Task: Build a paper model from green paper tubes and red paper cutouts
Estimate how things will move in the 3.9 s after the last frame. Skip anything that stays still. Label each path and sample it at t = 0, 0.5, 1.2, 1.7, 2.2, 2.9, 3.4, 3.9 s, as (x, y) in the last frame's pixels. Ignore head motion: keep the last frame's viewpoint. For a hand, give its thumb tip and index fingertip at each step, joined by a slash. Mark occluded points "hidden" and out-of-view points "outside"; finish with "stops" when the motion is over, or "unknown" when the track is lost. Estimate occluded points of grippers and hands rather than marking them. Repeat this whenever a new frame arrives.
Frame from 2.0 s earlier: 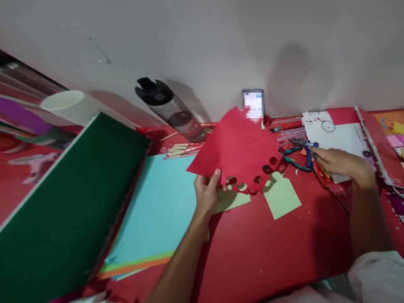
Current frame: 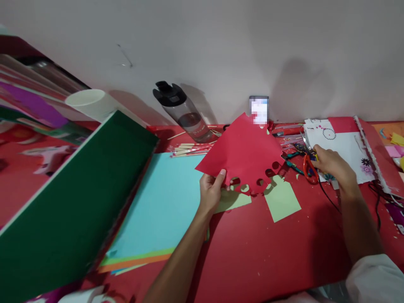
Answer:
red paper sheet with cutouts: (242, 153) (243, 153) (244, 148) (237, 145) (257, 111) (279, 131) (293, 151) (290, 137)
scissors with red and yellow handles: (309, 154) (312, 153) (319, 136) (305, 155) (315, 152) (333, 135) (346, 139) (334, 138)
left hand: (226, 169)/(225, 173) (226, 169)/(224, 177) (226, 165)/(220, 170) (222, 157)/(215, 161) (239, 128)/(233, 130) (268, 149)/(260, 158) (257, 166)/(263, 145) (266, 149)/(265, 138)
right hand: (312, 161)/(313, 156) (313, 156)/(315, 155) (312, 152)/(310, 136) (309, 164)/(311, 154) (313, 159)/(316, 151) (309, 137)/(320, 143) (314, 150)/(324, 145) (309, 143)/(315, 132)

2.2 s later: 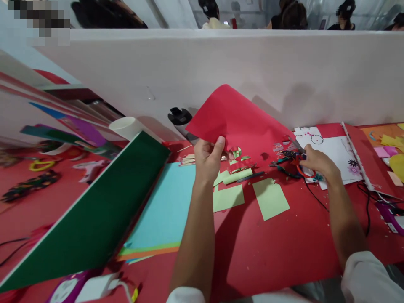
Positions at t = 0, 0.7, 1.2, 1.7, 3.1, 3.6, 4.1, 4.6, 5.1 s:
red paper sheet with cutouts: (239, 123) (261, 138) (272, 153) (270, 142) (254, 127) (217, 113) (202, 110) (199, 105) (202, 109)
scissors with red and yellow handles: (302, 156) (307, 138) (315, 140) (306, 140) (310, 138) (282, 162) (275, 162) (268, 165) (265, 166)
left hand: (223, 137)/(221, 139) (252, 153)/(247, 162) (240, 166)/(248, 150) (248, 152)/(250, 145) (256, 157)/(254, 157) (242, 144)/(239, 145) (237, 143)/(235, 144) (235, 144)/(234, 149) unknown
right hand: (300, 162)/(304, 155) (287, 141)/(299, 146) (291, 152)/(301, 147) (287, 146)/(292, 137) (294, 139)/(299, 128) (278, 171)/(276, 166) (269, 169)/(264, 165) (267, 175)/(265, 176) (264, 181)/(271, 179)

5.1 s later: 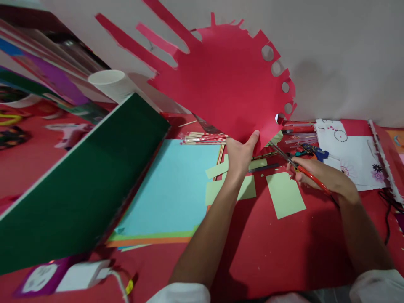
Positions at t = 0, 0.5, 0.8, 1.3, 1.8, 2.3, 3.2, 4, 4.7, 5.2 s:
red paper sheet with cutouts: (227, 76) (230, 83) (232, 79) (231, 83) (232, 85) (232, 85) (260, 108) (259, 108) (259, 110) (263, 110)
scissors with red and yellow handles: (290, 161) (293, 156) (292, 153) (292, 153) (291, 155) (290, 154) (290, 153) stops
right hand: (290, 179)/(295, 177) (291, 166)/(290, 168) (291, 155)/(283, 161) (285, 158)/(285, 164) (285, 157)/(286, 164) (283, 157)/(287, 164) (280, 156)/(285, 163) (280, 157)/(286, 163) (287, 154)/(287, 160) (291, 155)/(288, 158)

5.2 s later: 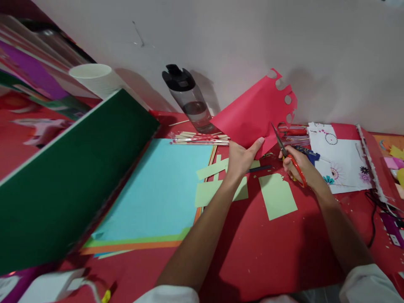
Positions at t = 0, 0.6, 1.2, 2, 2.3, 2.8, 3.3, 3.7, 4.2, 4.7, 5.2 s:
red paper sheet with cutouts: (256, 112) (258, 114) (258, 116) (255, 116) (257, 115) (259, 119) (262, 120) (263, 119) (263, 119) (264, 120) (268, 125)
left hand: (266, 135)/(257, 137) (266, 137)/(259, 137) (259, 133)/(256, 138) (258, 132)/(254, 132) (262, 133)/(255, 131) (261, 135)/(253, 127) (261, 136)/(256, 133) (261, 136)/(257, 134) (261, 137)/(257, 135) (262, 136)/(256, 133) (262, 133)/(249, 119)

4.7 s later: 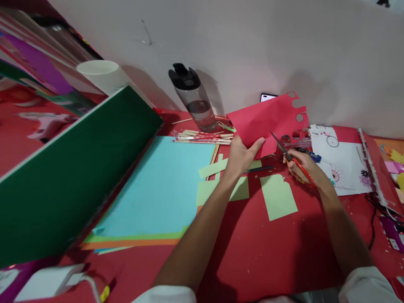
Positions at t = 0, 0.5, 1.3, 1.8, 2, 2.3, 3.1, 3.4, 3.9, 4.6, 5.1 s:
red paper sheet with cutouts: (267, 121) (271, 126) (270, 129) (270, 129) (270, 130) (270, 130) (272, 132) (271, 132) (269, 130) (267, 129) (268, 127)
left hand: (265, 137)/(259, 134) (265, 134)/(253, 120) (270, 139)/(255, 120) (272, 140)/(257, 121) (272, 141)/(256, 121) (272, 141)/(257, 122) (272, 142)/(260, 120) (270, 140)/(259, 121) (268, 139)/(256, 118) (263, 136)/(253, 119) (266, 135)/(254, 121)
right hand: (284, 160)/(285, 165) (283, 163)/(285, 166) (287, 165)/(286, 167) (286, 168)/(284, 166) (287, 168)/(284, 166) (286, 167)/(285, 167) (284, 168)/(287, 169) (284, 168)/(287, 168) (289, 167)/(296, 158) (293, 174)/(284, 144) (296, 180)/(281, 146)

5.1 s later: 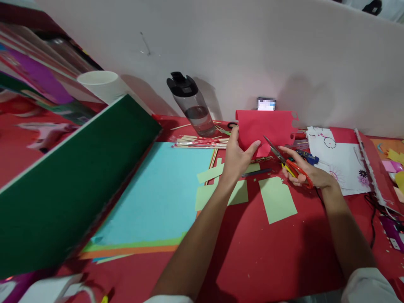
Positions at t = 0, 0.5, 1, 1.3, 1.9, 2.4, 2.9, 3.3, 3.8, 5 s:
left hand: (263, 139)/(251, 125) (258, 138)/(248, 122) (260, 138)/(251, 123) (261, 138)/(253, 124) (256, 139)/(251, 126) (260, 135)/(254, 131) (264, 137)/(261, 141) (264, 138)/(260, 139) (261, 140)/(257, 141) (269, 141)/(263, 145)
right hand: (293, 182)/(279, 149) (283, 172)/(275, 153) (281, 170)/(274, 154) (280, 173)/(274, 152) (281, 172)/(275, 156) (280, 169)/(274, 151) (275, 172)/(271, 153) (276, 172)/(272, 158) (274, 172)/(267, 159) (272, 170)/(269, 160)

